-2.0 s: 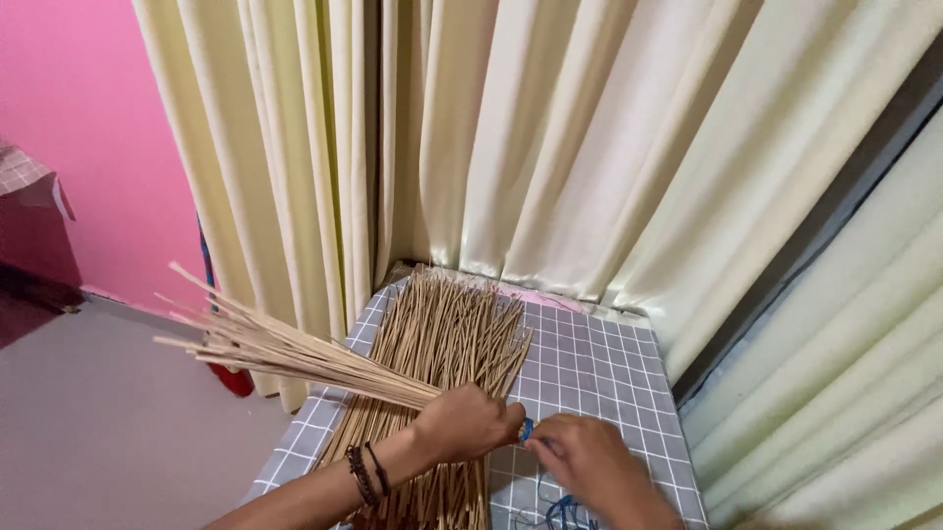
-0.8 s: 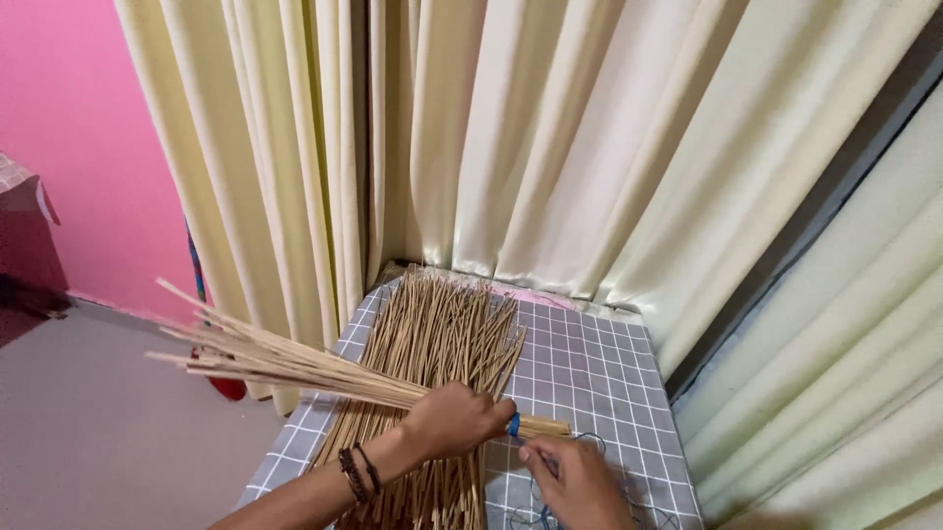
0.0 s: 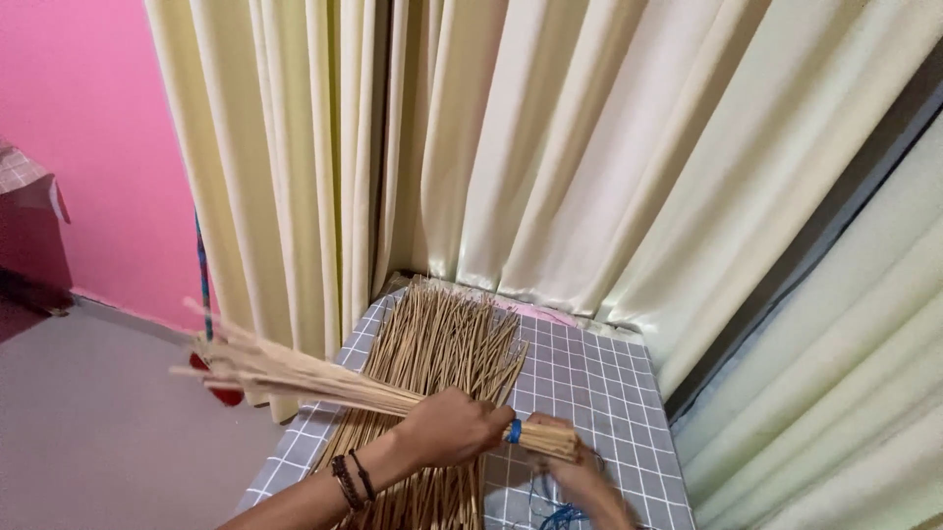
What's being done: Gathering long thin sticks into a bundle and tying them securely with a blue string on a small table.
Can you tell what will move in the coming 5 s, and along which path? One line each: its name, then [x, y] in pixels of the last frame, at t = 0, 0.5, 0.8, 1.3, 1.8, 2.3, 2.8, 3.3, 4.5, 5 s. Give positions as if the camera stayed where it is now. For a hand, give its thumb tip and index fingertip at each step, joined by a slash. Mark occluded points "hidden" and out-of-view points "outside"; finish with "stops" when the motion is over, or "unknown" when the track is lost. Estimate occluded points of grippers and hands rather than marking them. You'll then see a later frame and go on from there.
bundle of thin sticks: [374, 396] [367, 396] [370, 392] [391, 404] [375, 405] [388, 410] [375, 421] [389, 444] [417, 484] [412, 493]
piece of blue string: [514, 431] [516, 429] [522, 443] [531, 472] [521, 442] [527, 399] [523, 397] [526, 425] [526, 454] [525, 465]
left hand: [506, 433]/[487, 428] [487, 425]/[488, 420] [505, 440]/[492, 431] [514, 469]/[500, 461] [509, 447]/[493, 441] [528, 410]/[505, 414] [527, 411]/[513, 394] [527, 435]/[527, 412] [513, 472]/[521, 426] [509, 479]/[520, 427]
right hand: [521, 443]/[518, 444] [524, 455]/[525, 473] [525, 446]/[529, 447] [524, 439]/[528, 444] [535, 437]/[537, 446] [552, 440]/[545, 458] [572, 435]/[568, 453] [544, 444]/[547, 449] [529, 438]/[524, 454] [527, 442]/[534, 469]

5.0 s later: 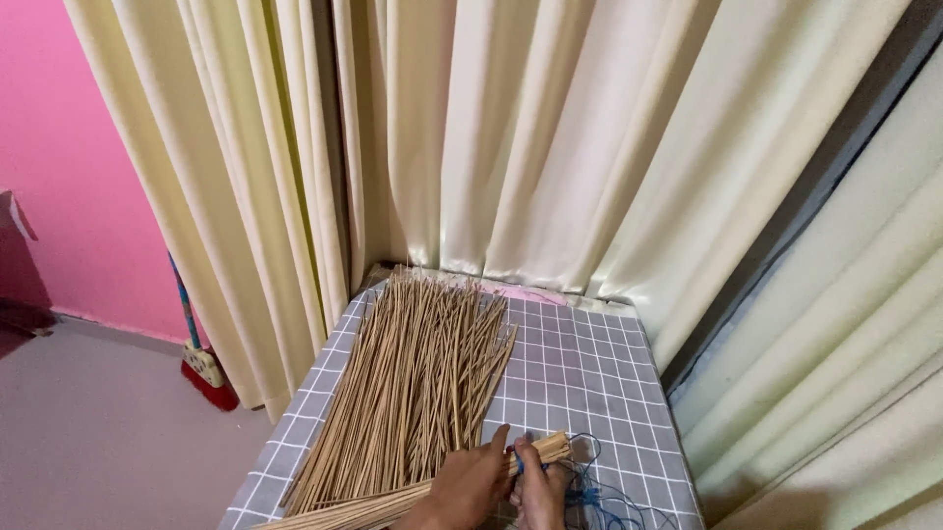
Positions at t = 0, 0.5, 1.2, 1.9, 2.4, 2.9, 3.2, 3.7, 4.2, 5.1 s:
bundle of thin sticks: [401, 503] [402, 508] [388, 513] [372, 517] [366, 520] [363, 517] [365, 517] [353, 518] [346, 509] [320, 490]
piece of blue string: [519, 462] [513, 461] [515, 462] [518, 485] [517, 489] [517, 488] [518, 486] [507, 471] [506, 463] [498, 446]
left hand: [501, 480]/[510, 425] [502, 445]/[501, 425] [503, 450]/[508, 451] [502, 461]/[505, 461] [505, 467]/[504, 465] [505, 466]/[506, 466] [495, 464]/[503, 467] [489, 453]/[497, 450] [490, 441]/[496, 436] [483, 423]/[486, 420]
right hand: [519, 438]/[528, 465] [517, 442]/[522, 460] [523, 467]/[519, 473] [528, 511]/[524, 507] [558, 516]/[548, 460] [566, 516]/[561, 493] [534, 510]/[547, 501] [572, 504]/[585, 483] [541, 511]/[560, 434] [510, 502]/[499, 509]

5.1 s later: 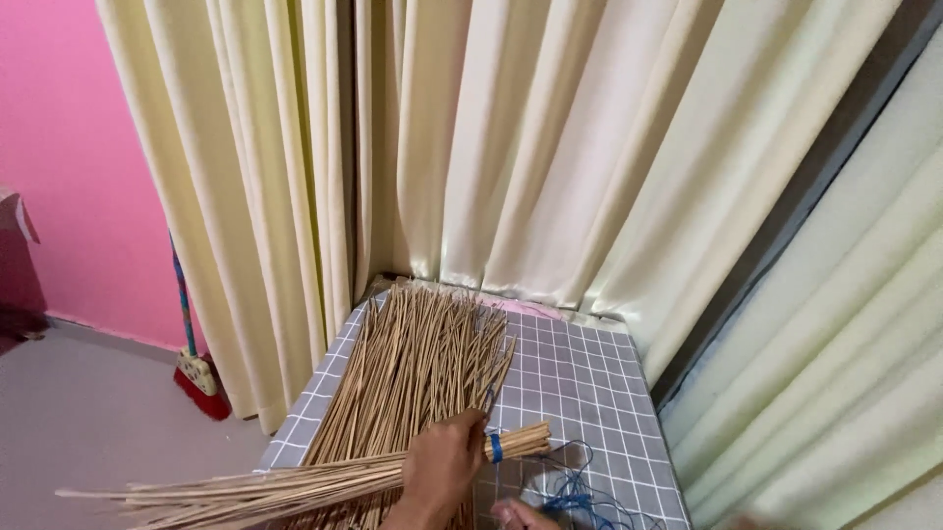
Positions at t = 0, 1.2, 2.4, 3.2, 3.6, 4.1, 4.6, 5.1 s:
bundle of thin sticks: [327, 483] [347, 494] [336, 493] [330, 514] [365, 513] [377, 522] stops
piece of blue string: [495, 448] [514, 500] [497, 462] [493, 467] [498, 477] [501, 470] stops
left hand: [483, 423]/[485, 421] [504, 477]/[504, 474] [480, 440]/[488, 432] [481, 461]/[472, 466] [485, 466]/[479, 460] [494, 464]/[495, 463] [495, 469]/[503, 464] [492, 477]/[496, 476]
right hand: [505, 504]/[495, 512] [556, 453]/[547, 439] [501, 515]/[505, 517] [505, 489]/[496, 477] [500, 472]/[502, 459] [504, 466]/[498, 465] stops

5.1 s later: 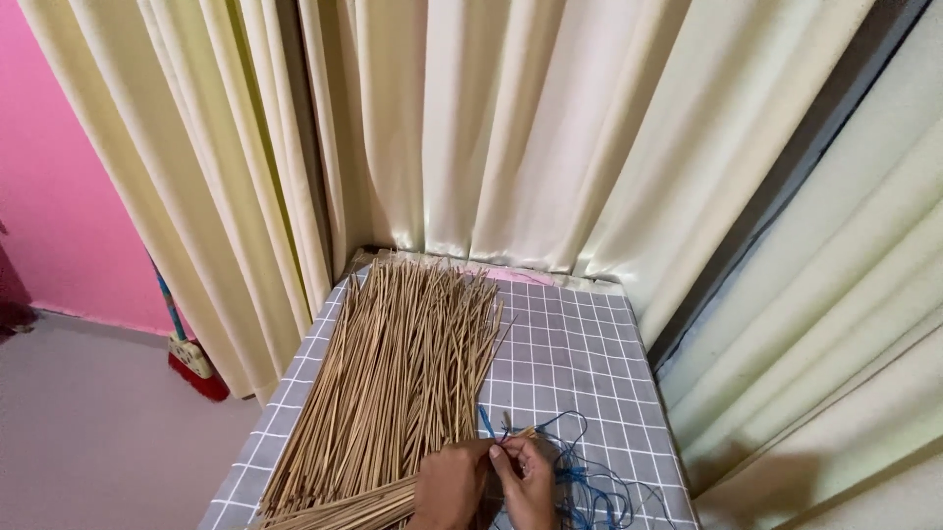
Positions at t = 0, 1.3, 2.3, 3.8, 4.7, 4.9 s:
bundle of thin sticks: [361, 508] [358, 509] [351, 514] [326, 511] stops
piece of blue string: [494, 442] [502, 462] [513, 459] [519, 468] stops
left hand: [482, 457]/[487, 456] [490, 461]/[497, 454] [486, 475]/[509, 448] [498, 486]/[518, 443] [494, 470]/[520, 451] [491, 473]/[514, 448]
right hand: [494, 448]/[494, 447] [507, 450]/[503, 455] [515, 469]/[512, 452] [521, 479]/[522, 473] [531, 456]/[525, 458] [536, 460]/[523, 461]

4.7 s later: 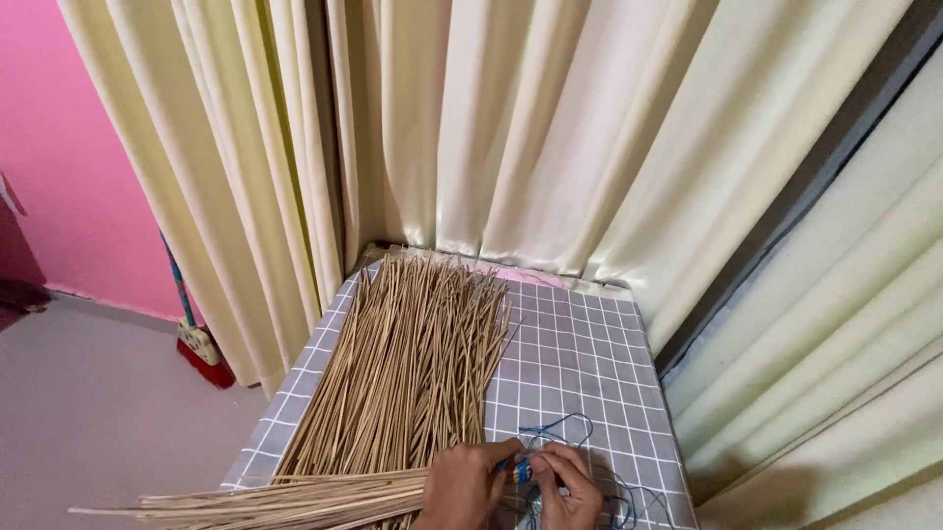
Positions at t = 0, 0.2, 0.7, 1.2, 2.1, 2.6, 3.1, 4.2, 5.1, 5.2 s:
bundle of thin sticks: [336, 499] [338, 503] [356, 512] [349, 503] [336, 466] [389, 403] [551, 353] [655, 433] [643, 424] [643, 424]
piece of blue string: [523, 468] [521, 469] [520, 467] [524, 475] [520, 477] [560, 485] [615, 502] [669, 504] stops
left hand: [499, 469]/[525, 451] [496, 471]/[519, 448] [503, 455]/[513, 442] [500, 452]/[506, 438] [504, 454]/[501, 455] [553, 476]/[533, 474] [630, 457]/[657, 441] [550, 520]/[560, 503] [449, 474]/[463, 439] [430, 473]/[445, 443]
right hand: [535, 457]/[529, 458] [541, 460]/[527, 461] [532, 489]/[524, 502] [525, 501]/[524, 525] [541, 517]/[530, 513] [537, 518]/[555, 465] [589, 506]/[622, 460] [660, 502]/[679, 500] [580, 481]/[570, 460] [536, 469]/[531, 458]

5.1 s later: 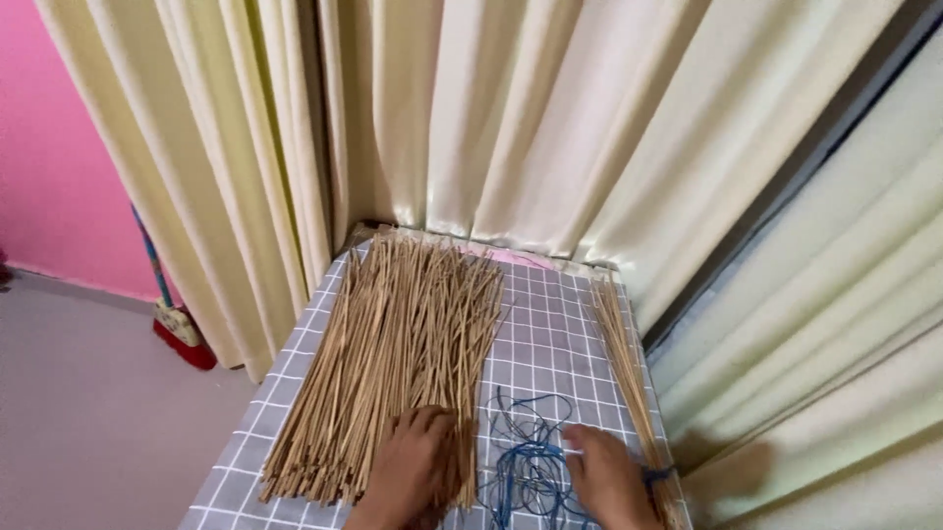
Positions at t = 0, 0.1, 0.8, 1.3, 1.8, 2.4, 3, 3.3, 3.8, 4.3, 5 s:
single thin stick: hidden hidden [472, 381] [489, 387] [492, 370] [455, 357] [455, 354] [449, 346] [492, 373] [494, 354] [521, 345]
left hand: [444, 450]/[457, 417] [425, 449]/[439, 420] [424, 469]/[436, 425] [467, 466]/[482, 426] [468, 411]/[483, 394] [463, 391]/[480, 397] [450, 387]/[469, 385] [448, 386]/[462, 397] [435, 379]/[454, 378] [488, 393]/[504, 376] [437, 432]/[434, 419]
right hand: [570, 455]/[561, 435] [529, 444]/[524, 433] [467, 419]/[466, 422] [485, 407]/[478, 412] [483, 418]/[483, 422] [459, 428]/[456, 436] [452, 426]/[442, 428] [444, 432]/[439, 417] [481, 415]/[473, 423] [474, 420]/[465, 402] [507, 415]/[505, 423]

